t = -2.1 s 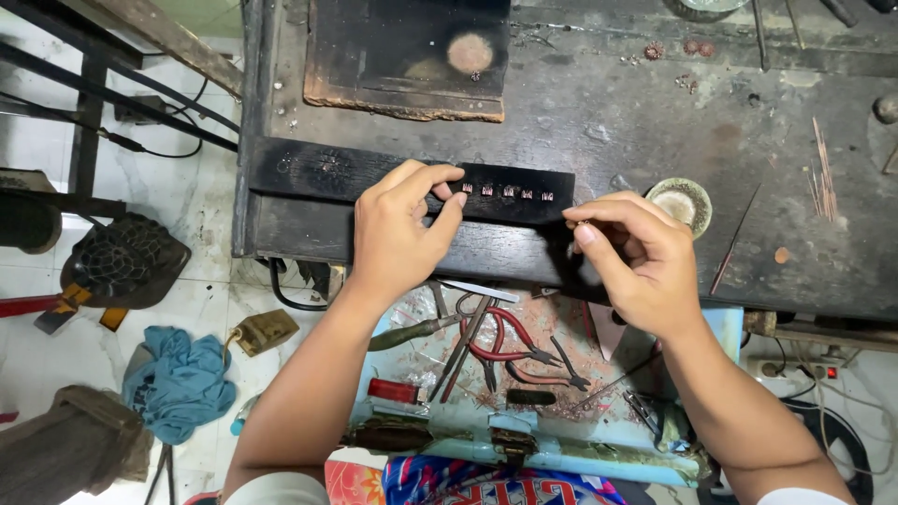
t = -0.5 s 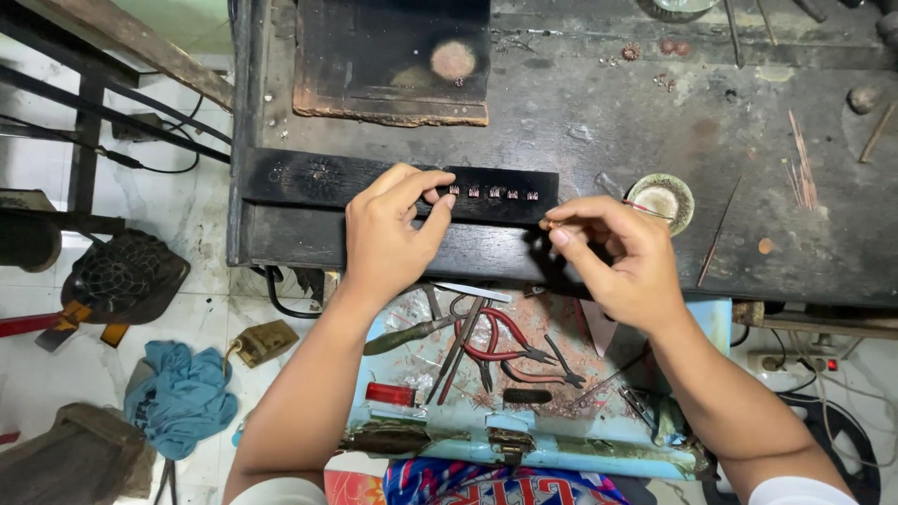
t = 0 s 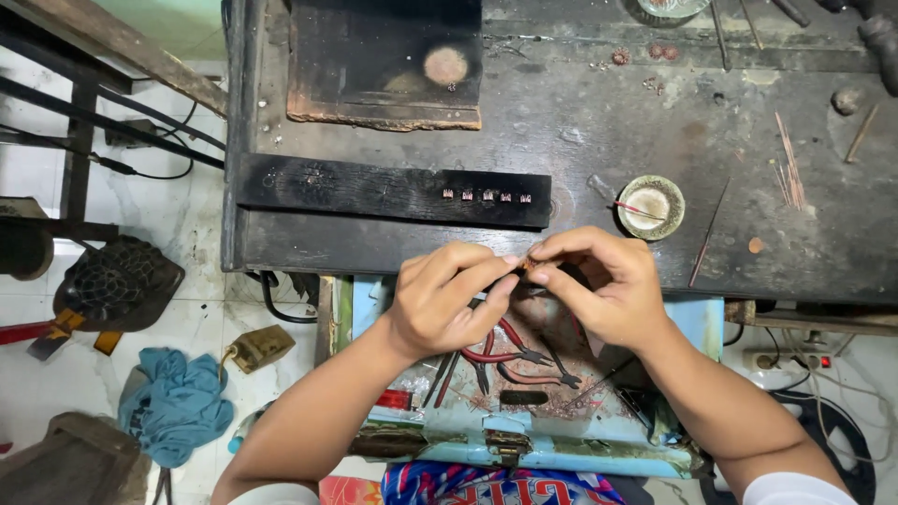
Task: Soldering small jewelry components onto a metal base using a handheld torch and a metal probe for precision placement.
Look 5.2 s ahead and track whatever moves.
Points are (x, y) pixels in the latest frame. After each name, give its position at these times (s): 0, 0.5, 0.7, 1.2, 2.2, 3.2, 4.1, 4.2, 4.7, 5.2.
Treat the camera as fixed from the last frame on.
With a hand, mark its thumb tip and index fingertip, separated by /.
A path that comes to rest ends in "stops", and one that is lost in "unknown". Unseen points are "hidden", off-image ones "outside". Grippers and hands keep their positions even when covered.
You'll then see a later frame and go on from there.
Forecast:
small copper jewelry setting: (526, 262) (523, 274) (520, 276) (520, 273) (429, 192) stops
left hand: (511, 273)/(514, 263) (512, 276)/(517, 270) (511, 277)/(514, 272) (511, 275)/(514, 275) (416, 198)/(420, 187) stops
right hand: (535, 268)/(539, 253) (524, 278)/(531, 268) (521, 278)/(527, 272) (523, 275)/(530, 269) (546, 242)/(549, 218) (546, 244)/(546, 219) (545, 248)/(544, 220) (545, 246)/(544, 221) (541, 247)/(540, 222) (538, 248)/(537, 226)

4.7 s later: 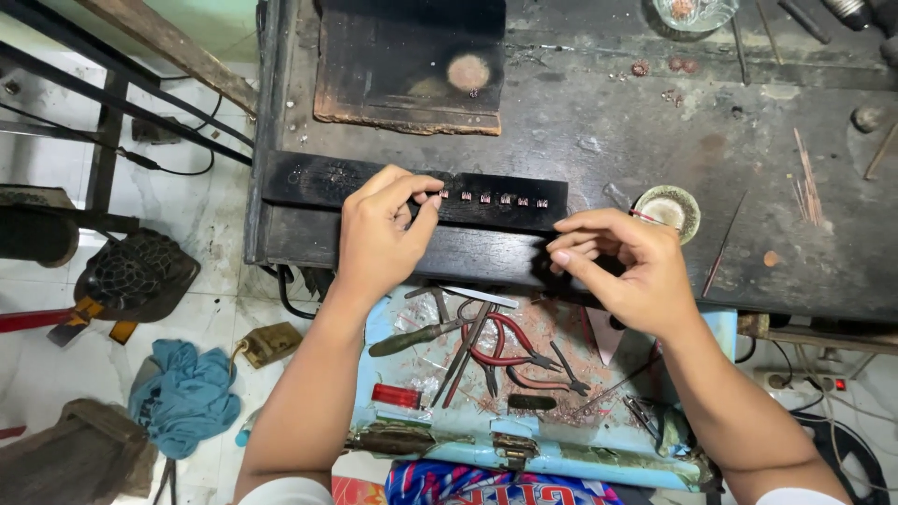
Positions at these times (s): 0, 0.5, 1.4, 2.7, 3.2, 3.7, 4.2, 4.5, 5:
left hand: (432, 201)/(442, 186) (431, 199)/(438, 184) (538, 267)/(524, 288) (531, 277)/(522, 283) (540, 315)/(533, 320) (457, 244)/(477, 261) (469, 304)/(462, 308) (473, 303)/(469, 318) (476, 323)/(458, 322)
right hand: (557, 252)/(557, 227) (554, 253)/(554, 230) (557, 268)/(560, 250) (657, 215)/(666, 204) (695, 205)/(696, 200) (832, 172)/(849, 157) (592, 280)/(596, 278) (563, 304)/(559, 306) (655, 237)/(704, 185)

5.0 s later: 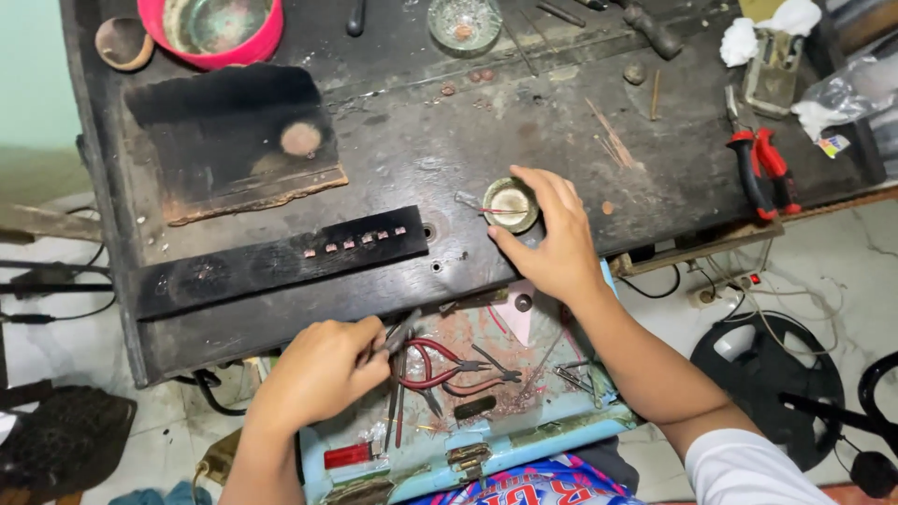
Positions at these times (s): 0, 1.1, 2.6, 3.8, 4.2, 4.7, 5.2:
steel tweezers: (398, 331) (438, 238) (256, 319) (306, 332) (336, 327) (313, 334) (290, 314)
small ceramic flux bowl: (511, 205) (527, 216) stops
left hand: (378, 357)/(361, 363) (457, 223)/(453, 210) (248, 313)/(247, 306) (310, 314)/(307, 307) (343, 309)/(338, 315) (317, 304)/(316, 318) (275, 288)/(282, 306)
right hand: (494, 227)/(511, 172) (561, 209)/(563, 220) (539, 158)/(544, 139) (386, 264)/(398, 259) (410, 273)/(424, 266) (374, 322)/(377, 310) (357, 356)/(348, 344)

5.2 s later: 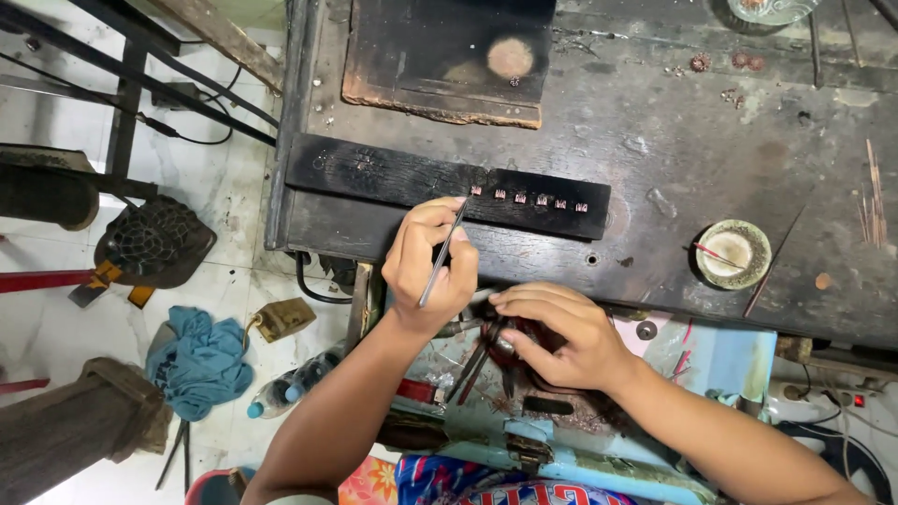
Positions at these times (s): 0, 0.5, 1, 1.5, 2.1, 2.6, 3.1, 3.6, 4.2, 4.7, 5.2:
steel tweezers: (443, 251) (445, 250) (445, 250) (486, 288) (480, 282) (461, 255) (477, 256) stops
left hand: (453, 223)/(451, 245) (455, 222)/(453, 241) (455, 223)/(453, 241) (510, 270)/(505, 277) (498, 264)/(498, 273) (470, 228)/(470, 243) (480, 228)/(482, 250) stops
right hand: (500, 328)/(496, 312) (502, 325)/(498, 315) (505, 325)/(500, 315) (523, 302)/(523, 299) (516, 306)/(515, 287) (480, 334)/(485, 266) (490, 330)/(504, 263) stops

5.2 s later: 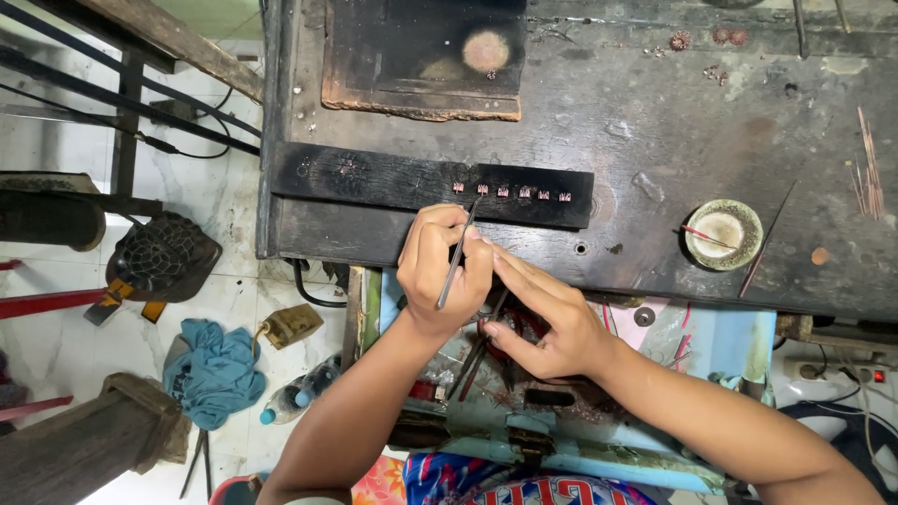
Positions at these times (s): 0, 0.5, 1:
steel tweezers: (457, 254) (466, 292) (471, 280)
left hand: (464, 224)/(465, 246) (496, 272)/(485, 282) (492, 264)/(486, 273)
right hand: (485, 323)/(488, 257) (504, 335)/(496, 309) (505, 317)/(500, 302)

